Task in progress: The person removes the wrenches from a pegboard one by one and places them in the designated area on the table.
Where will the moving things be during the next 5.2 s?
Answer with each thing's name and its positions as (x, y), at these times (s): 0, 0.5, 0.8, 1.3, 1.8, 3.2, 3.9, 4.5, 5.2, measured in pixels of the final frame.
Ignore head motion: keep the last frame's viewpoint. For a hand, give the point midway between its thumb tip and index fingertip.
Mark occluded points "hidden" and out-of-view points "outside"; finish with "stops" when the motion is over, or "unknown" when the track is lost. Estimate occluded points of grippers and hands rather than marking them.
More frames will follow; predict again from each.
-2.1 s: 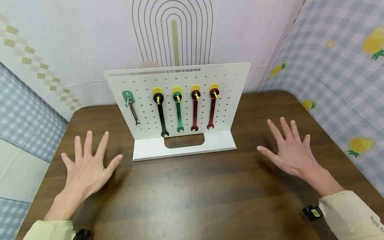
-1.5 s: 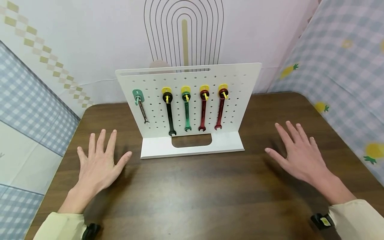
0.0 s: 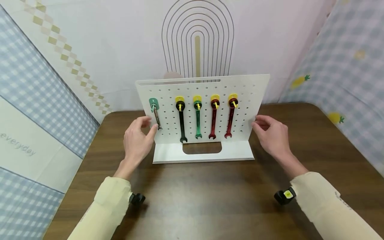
red combination wrench: (231, 119) (231, 119) (231, 119) (231, 119) (229, 120) (233, 127) (234, 130) (237, 131) (243, 129)
left hand: (155, 122) (149, 114) (151, 116) (152, 118) (152, 120) (152, 122) (149, 125) stops
right hand: (255, 120) (247, 124) (235, 120) (231, 119) (230, 117) (233, 122) (235, 124) (237, 122) (244, 121)

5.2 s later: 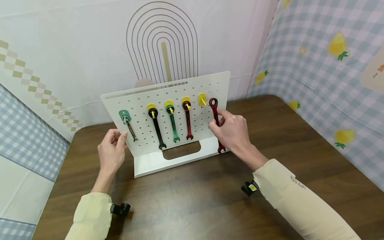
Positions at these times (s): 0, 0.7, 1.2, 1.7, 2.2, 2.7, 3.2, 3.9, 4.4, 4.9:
red combination wrench: (218, 125) (230, 130) (240, 137) (243, 143) (243, 146) (241, 146) (242, 147) stops
right hand: (217, 118) (230, 125) (240, 132) (243, 140) (242, 143) (240, 144) (240, 144) (241, 145) (241, 144) (218, 129)

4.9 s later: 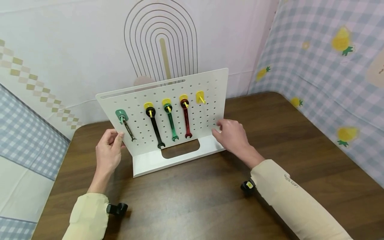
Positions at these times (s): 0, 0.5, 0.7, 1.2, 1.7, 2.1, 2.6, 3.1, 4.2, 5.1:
red combination wrench: (187, 119) (187, 119) (187, 119) (187, 119) (185, 120) (186, 123) (188, 126) (191, 130) (194, 132) (198, 128)
right hand: (217, 128) (191, 119) (188, 120) (185, 120) (185, 119) (186, 121) (188, 124) (192, 128) (195, 129) (199, 125)

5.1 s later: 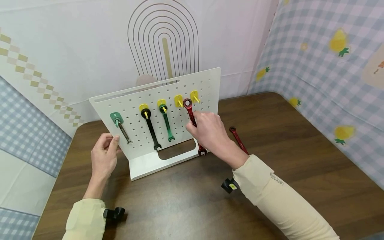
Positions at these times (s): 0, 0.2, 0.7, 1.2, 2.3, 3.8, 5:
red combination wrench: (195, 127) (197, 127) (203, 131) (210, 133) (222, 135) (242, 138) (249, 138)
right hand: (196, 124) (198, 124) (203, 127) (210, 131) (222, 133) (241, 133) (250, 135)

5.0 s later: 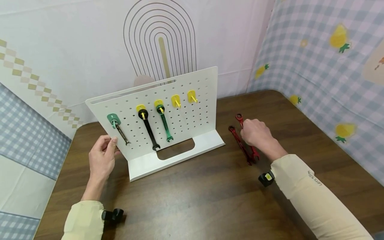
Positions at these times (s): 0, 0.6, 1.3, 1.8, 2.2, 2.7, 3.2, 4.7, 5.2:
red combination wrench: (247, 137) (250, 139) (251, 140) (251, 141) stops
right hand: (249, 134) (251, 135) (252, 137) (251, 138) (251, 138) (250, 138) (251, 138) (172, 130) (168, 128)

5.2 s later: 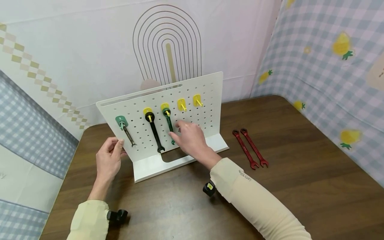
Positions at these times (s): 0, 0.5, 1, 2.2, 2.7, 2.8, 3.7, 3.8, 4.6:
green combination wrench: (170, 126) (171, 126) (170, 127) (174, 134) (175, 136) stops

